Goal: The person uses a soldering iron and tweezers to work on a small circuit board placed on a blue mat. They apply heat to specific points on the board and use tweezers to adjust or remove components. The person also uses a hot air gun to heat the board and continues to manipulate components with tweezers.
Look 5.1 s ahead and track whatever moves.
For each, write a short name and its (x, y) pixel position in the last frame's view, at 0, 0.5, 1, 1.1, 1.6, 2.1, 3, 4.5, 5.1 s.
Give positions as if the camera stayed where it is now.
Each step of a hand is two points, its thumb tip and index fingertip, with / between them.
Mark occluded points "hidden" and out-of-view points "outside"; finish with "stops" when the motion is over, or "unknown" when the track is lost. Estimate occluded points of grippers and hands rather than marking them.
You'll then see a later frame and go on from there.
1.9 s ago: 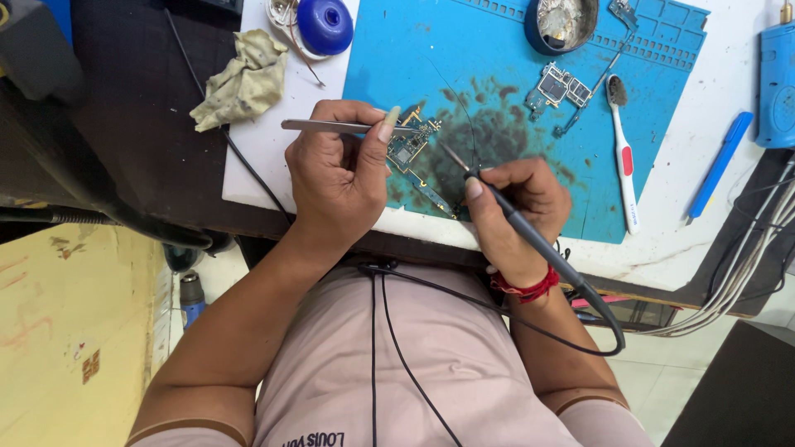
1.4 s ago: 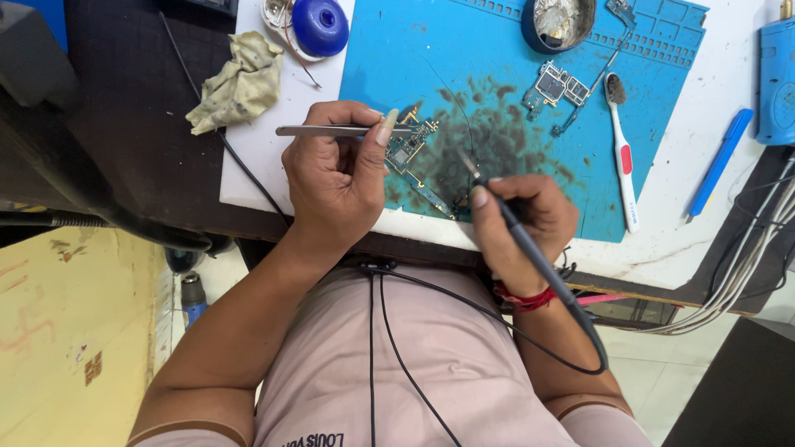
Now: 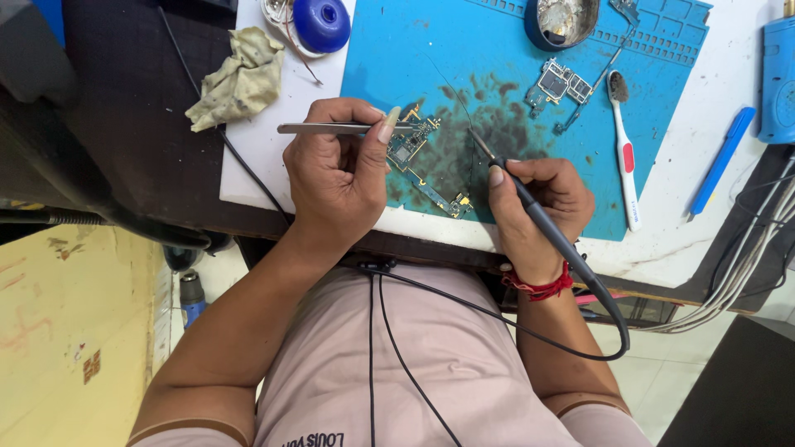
metal tweezers: (345, 129) (346, 129) (347, 127) (347, 128) (344, 126) (345, 127) (347, 127) (330, 123) (344, 120)
grey soldering iron: (542, 219) (540, 217) (533, 222) (523, 221) (509, 220) (508, 219) (505, 219) (623, 281) (630, 247)
left hand: (385, 125)/(374, 117) (384, 124)/(373, 116) (387, 123)/(373, 116) (386, 122)/(372, 114) (381, 121)/(371, 115) (382, 121)/(370, 116) (382, 121)/(370, 116) (366, 115)/(357, 112) (379, 118)/(368, 115)
right hand: (500, 169)/(513, 169) (498, 169)/(512, 169) (491, 175)/(503, 173) (477, 178)/(491, 173) (458, 173)/(472, 170) (454, 173)/(469, 171) (452, 171)/(467, 169) (594, 212)/(606, 218) (613, 178)/(624, 185)

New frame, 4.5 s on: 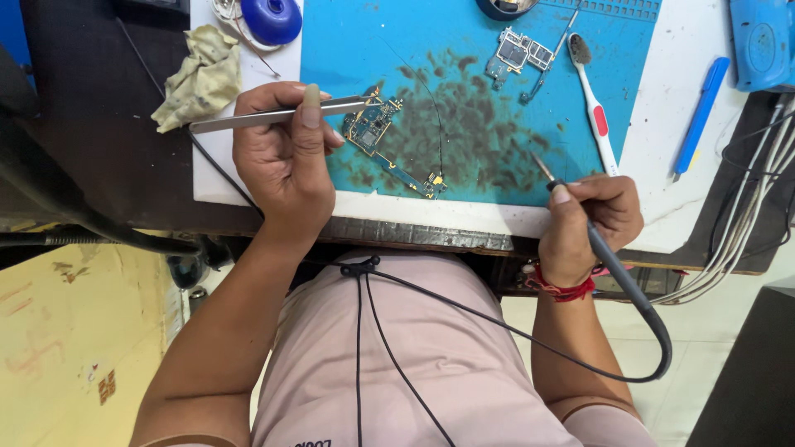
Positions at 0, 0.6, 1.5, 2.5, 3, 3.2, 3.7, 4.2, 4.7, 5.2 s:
metal tweezers: (281, 115) (295, 112) stops
grey soldering iron: (601, 248) (606, 214) (606, 207) (485, 192) stops
left hand: (315, 105)/(307, 102) (330, 106)/(319, 105) stops
right hand: (565, 181)/(578, 187) (580, 145)/(593, 151) (580, 129)/(590, 139) (431, 151)/(443, 148) (423, 151)/(435, 148) (424, 151)/(436, 148) (424, 152)/(437, 147) (423, 153)/(436, 149) (423, 154)/(436, 150) (429, 156)/(442, 151)

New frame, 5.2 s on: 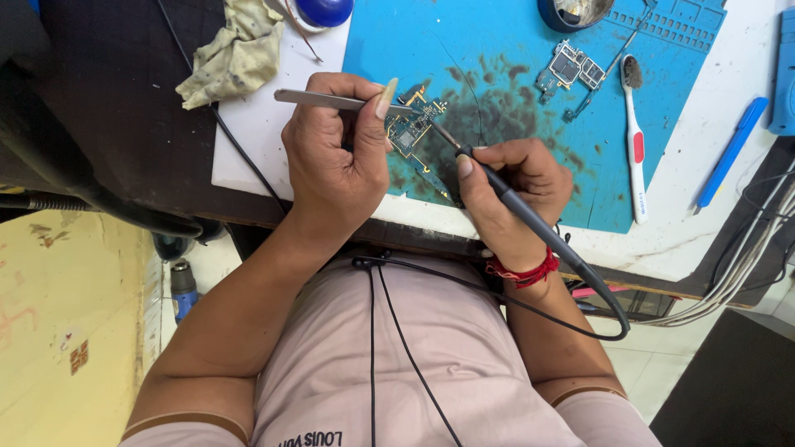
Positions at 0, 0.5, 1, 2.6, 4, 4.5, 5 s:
metal tweezers: (347, 103) (345, 102) (348, 102) (335, 104) (238, 294) (286, 281) (293, 267)
grey soldering iron: (518, 206) (523, 196) (534, 201) (571, 229) hidden hidden hidden
left hand: (381, 99)/(374, 93) (381, 97)/(372, 93) (383, 98)/(373, 93) (376, 100)/(365, 93) (259, 288)/(254, 265) (317, 277)/(312, 256) (326, 254)/(319, 232)
right hand: (469, 160)/(484, 157) (485, 136)/(497, 136) (494, 142)/(502, 144) (538, 171)/(552, 177) unknown

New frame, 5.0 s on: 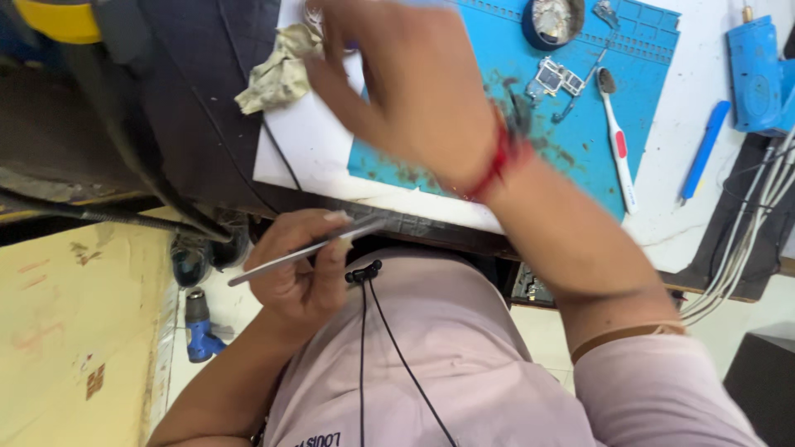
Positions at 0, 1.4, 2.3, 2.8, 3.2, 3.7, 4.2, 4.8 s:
metal tweezers: (311, 250) (391, 241) (450, 187) (482, 192) (518, 162) (511, 159) (483, 150) (510, 142)
black and yellow hot air gun: (81, 62) (397, 136) (256, 118) (322, 144) (340, 143) (325, 76) (314, 177) (313, 175)
L-shaped circuit board with gold edges: (411, 135) (411, 135) (422, 131) (414, 160) (433, 152) (433, 150) (433, 150) (438, 143)
left hand: (338, 238)/(332, 219) (325, 236)/(293, 209) (157, 256)/(132, 175) (210, 231)/(162, 179) (266, 201)/(213, 159) (363, 27)/(347, 49) (266, 178)/(261, 185) (271, 182)/(268, 191)
right hand: (313, 64)/(331, 56) (392, 252)/(376, 255) (417, 190)/(436, 168) (466, 185)/(467, 173) (493, 154)/(503, 134) (486, 137)/(498, 119) (427, 184)/(466, 129) (487, 135)/(497, 112)

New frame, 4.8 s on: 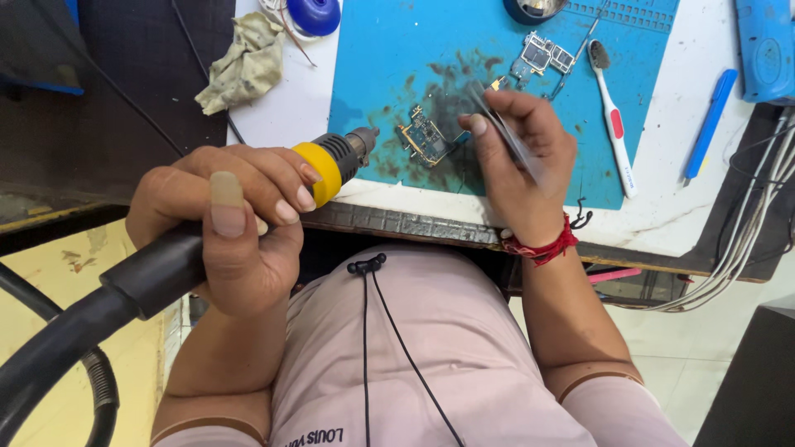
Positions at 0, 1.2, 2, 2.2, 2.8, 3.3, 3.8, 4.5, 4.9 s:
metal tweezers: (507, 134) (491, 141) (483, 179) (483, 177) (483, 178) (489, 172) stops
black and yellow hot air gun: (255, 205) (258, 203) (310, 134) (312, 132) (316, 137) (307, 146) stops
left hand: (231, 199)/(232, 206) (233, 198)/(235, 205) (306, 85)/(303, 106) (306, 86)/(306, 110) (310, 91)/(315, 121) (304, 103)/(304, 134) (306, 111)/(300, 140) stops
right hand: (481, 127)/(492, 101) (463, 130)/(469, 111) (455, 161)/(462, 147) stops

